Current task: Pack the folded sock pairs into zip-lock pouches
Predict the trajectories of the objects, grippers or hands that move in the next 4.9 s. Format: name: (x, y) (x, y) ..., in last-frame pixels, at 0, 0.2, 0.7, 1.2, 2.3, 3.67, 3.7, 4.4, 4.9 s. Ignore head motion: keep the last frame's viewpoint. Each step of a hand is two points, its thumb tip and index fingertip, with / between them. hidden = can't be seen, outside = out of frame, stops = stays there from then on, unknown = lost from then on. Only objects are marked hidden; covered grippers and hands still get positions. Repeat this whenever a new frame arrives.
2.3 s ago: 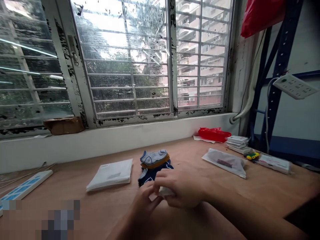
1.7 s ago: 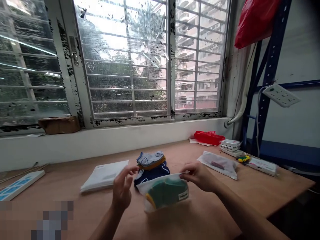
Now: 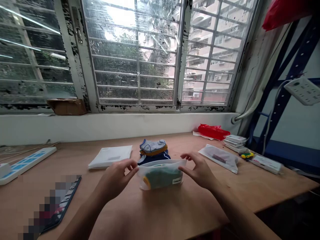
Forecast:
frosted zip pouch with round logo: (160, 175) (158, 176) (161, 184) (161, 194) (174, 197) (174, 197) (174, 197) (139, 160) (116, 153)
green socks with yellow trim: (162, 177) (159, 178) (159, 181) (180, 171) (159, 159) (159, 158) (154, 158) stops
left hand: (138, 168)/(137, 172) (141, 169)/(139, 174) (146, 182)/(146, 185) (151, 203)/(154, 209) (148, 160)/(151, 151) (163, 182)/(166, 163) (167, 188)/(168, 170) (136, 141)/(133, 147) (111, 156)/(111, 157)
right hand: (179, 166)/(179, 163) (168, 173)/(168, 172) (168, 185)/(167, 182) (186, 156)/(177, 156) (175, 162)/(166, 150) (168, 158)/(164, 148) (170, 156)/(166, 147) (178, 147)/(177, 147) (179, 152)/(179, 149)

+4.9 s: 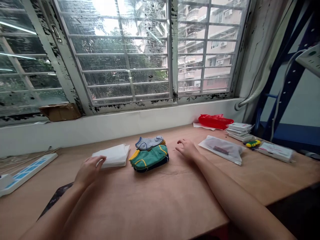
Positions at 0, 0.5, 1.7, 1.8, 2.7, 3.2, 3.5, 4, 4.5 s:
frosted zip pouch with round logo: (112, 155) (106, 158) stops
frosted zip pouch with white labels: (222, 149) (222, 149) (224, 151) (221, 148) (175, 132) (147, 169) (142, 169) (121, 179) (145, 168)
dark red socks with green trim: (222, 149) (222, 149) hidden hidden (179, 134) (151, 170) (144, 170) (116, 181) (145, 170)
left hand: (104, 159)/(106, 159) (104, 163)/(106, 160) (129, 160)/(131, 162) (129, 160)/(131, 162) (133, 163)/(133, 158) (135, 162)/(137, 166) (134, 161)/(133, 153) (146, 170)/(150, 164) (130, 159)/(132, 160)
right hand: (177, 147)/(177, 144) (183, 146)/(185, 141) (201, 140)/(201, 141) (196, 137)/(197, 137) (183, 134)/(183, 134) (169, 162)/(166, 157) (155, 160)/(159, 162) (147, 169)/(154, 174) (164, 153)/(171, 160)

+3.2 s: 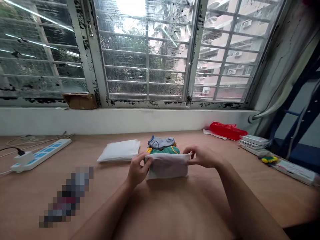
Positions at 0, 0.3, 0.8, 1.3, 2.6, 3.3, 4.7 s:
frosted zip pouch with white labels: (167, 165) (163, 165) (143, 172) (164, 164) (165, 173) (184, 182) (180, 188)
dark red socks with green trim: (167, 167) (163, 167) (137, 172) (164, 167) (168, 167) hidden (164, 152)
left hand: (152, 158)/(152, 162) (152, 156)/(151, 148) (164, 166)/(168, 162) (148, 153)/(149, 155) (156, 167)/(159, 170) (171, 209)/(172, 207) (149, 156)/(159, 154)
right hand: (184, 163)/(181, 158) (172, 159)/(174, 161) (164, 166)/(169, 172) (181, 153)/(187, 161) (175, 169)/(174, 173) unknown

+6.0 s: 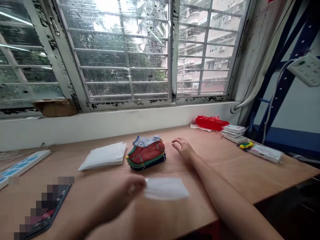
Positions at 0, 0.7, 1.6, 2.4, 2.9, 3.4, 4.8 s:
frosted zip pouch with white labels: (165, 188) (107, 152) (105, 156) stops
left hand: (138, 184)/(138, 191) (91, 161)/(95, 157) (122, 148)/(112, 150) (121, 144)/(110, 147) (114, 151)/(103, 154) (118, 153)/(119, 155) (123, 169)/(121, 171)
right hand: (172, 144)/(171, 144) (170, 148)/(170, 150) (170, 149)/(170, 151) (171, 148)/(170, 151) (170, 149)/(170, 151) (170, 151)/(170, 151) (171, 157)/(170, 152)

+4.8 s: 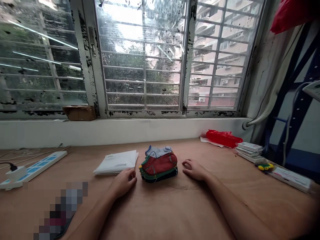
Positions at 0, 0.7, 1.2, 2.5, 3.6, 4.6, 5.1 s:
dark red socks with green trim: (159, 164) (159, 164) (159, 164) (159, 164) (159, 166) (159, 164) (168, 163)
left hand: (135, 179)/(134, 181) (136, 180)/(135, 181) (136, 179)/(135, 181) (144, 180)/(148, 179) (149, 174)/(154, 169) (152, 169)/(157, 168) (166, 161)/(164, 151)
right hand: (183, 171)/(182, 166) (184, 172)/(182, 166) (184, 171)/(182, 166) (184, 171)/(183, 167) (162, 174)/(160, 169) (160, 174)/(160, 166) (175, 161)/(172, 157)

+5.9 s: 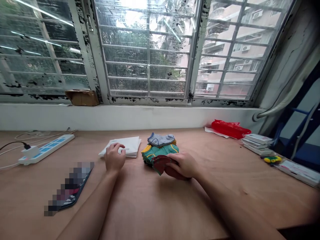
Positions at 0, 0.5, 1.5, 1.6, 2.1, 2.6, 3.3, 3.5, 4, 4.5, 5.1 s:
frosted zip pouch with white labels: (122, 146) (124, 145) (156, 166) (158, 163) (163, 170) (184, 162) (173, 166) (176, 168) (167, 155) (169, 139) (167, 136)
dark red socks with green trim: (169, 166) (168, 168) (162, 170) (163, 167) (178, 126) (169, 130) (174, 152) (178, 156) (170, 153) (172, 135) (168, 137)
left hand: (123, 148)/(126, 147) (117, 146)/(119, 145) (149, 151)/(152, 159) (149, 155)/(149, 164) (149, 155)/(146, 163) (169, 162)/(170, 165) (155, 157)/(155, 154) (157, 155)/(155, 159) (156, 139)/(156, 141) (169, 120)/(168, 120) (168, 122)/(169, 123)
right hand: (168, 164)/(167, 162) (167, 165)/(167, 164) (167, 169)/(165, 164) (168, 167)/(166, 162) (180, 125)/(175, 124) (173, 124)/(170, 119) (176, 149)/(171, 151) (179, 151)/(176, 151) (169, 145)/(161, 140) (178, 129)/(174, 127) (165, 131)/(170, 137)

